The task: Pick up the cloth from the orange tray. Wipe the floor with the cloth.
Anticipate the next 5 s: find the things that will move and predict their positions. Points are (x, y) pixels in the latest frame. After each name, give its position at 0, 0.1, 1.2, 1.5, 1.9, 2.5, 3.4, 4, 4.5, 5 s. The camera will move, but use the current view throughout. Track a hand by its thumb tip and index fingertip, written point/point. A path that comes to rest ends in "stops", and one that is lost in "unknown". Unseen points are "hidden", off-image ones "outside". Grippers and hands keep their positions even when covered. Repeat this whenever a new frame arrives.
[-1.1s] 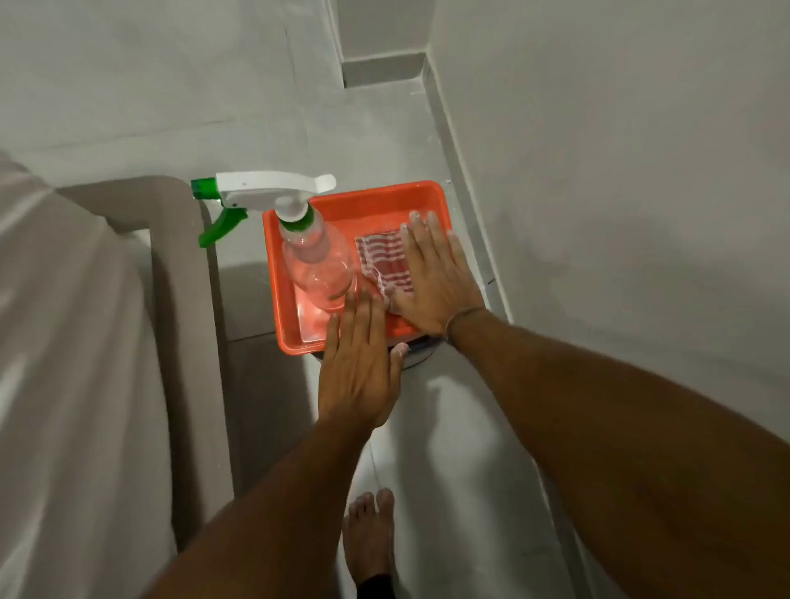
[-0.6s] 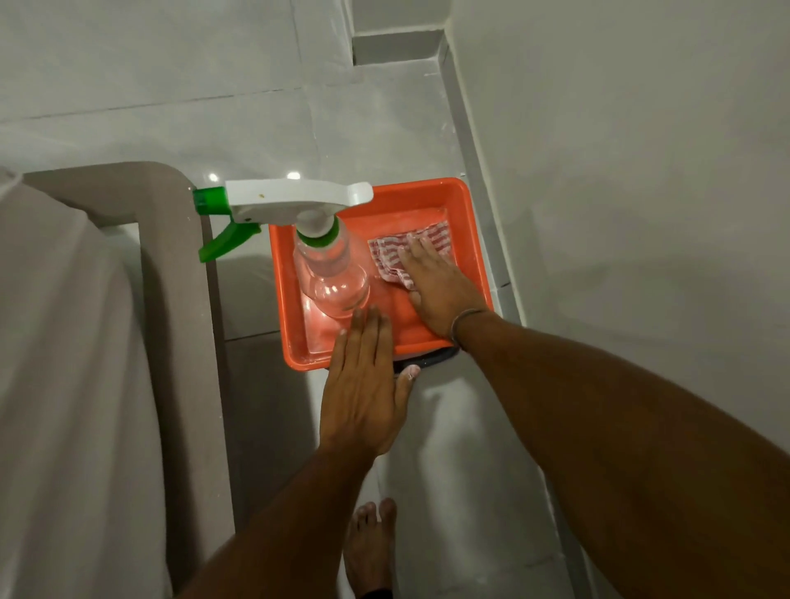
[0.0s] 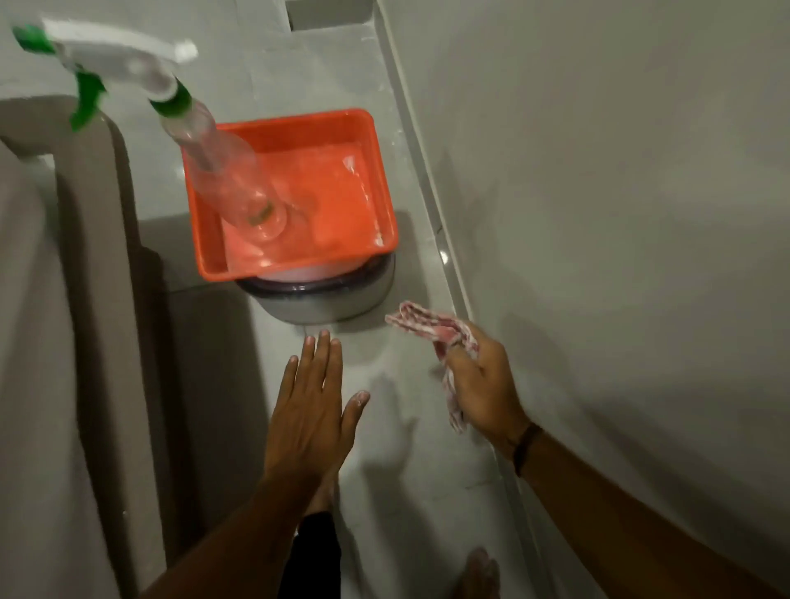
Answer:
red and white striped cloth: (442, 336) (449, 391) (431, 331) (441, 366) (463, 442) (448, 389) (462, 441) (435, 338) (474, 475) (436, 339)
left hand: (364, 393)/(335, 346) (387, 424)/(358, 377) (392, 418)/(378, 385) stops
right hand: (450, 348)/(429, 333) (455, 393)/(437, 383) (425, 352)/(439, 325) (441, 390)/(452, 365) (462, 467)/(474, 442) (446, 406)/(457, 383) (457, 459)/(468, 432) (434, 364)/(446, 340) (469, 501)/(481, 475) (438, 367)/(447, 340)

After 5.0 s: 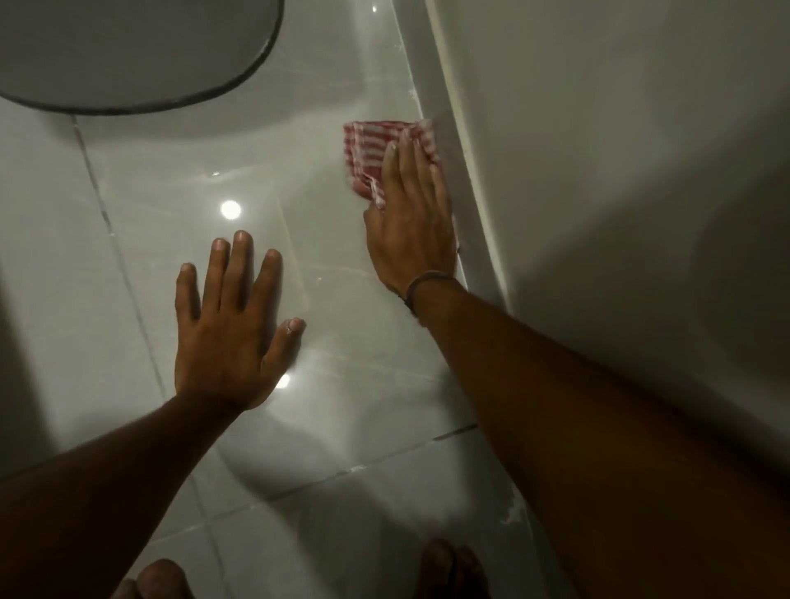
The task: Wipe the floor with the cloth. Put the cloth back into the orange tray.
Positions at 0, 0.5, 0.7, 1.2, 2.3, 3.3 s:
red and white striped cloth: (379, 151) (428, 327) (387, 168) (432, 317) (480, 477) hidden
left hand: (293, 315)/(262, 251) (294, 318)/(262, 252) (295, 318)/(261, 252) (296, 320)/(262, 252) (303, 350)/(267, 284) unknown
right hand: (384, 210)/(403, 158) (428, 367)/(440, 318) (393, 206)/(412, 162) (428, 345)/(449, 303) (507, 503)/(492, 464) unknown

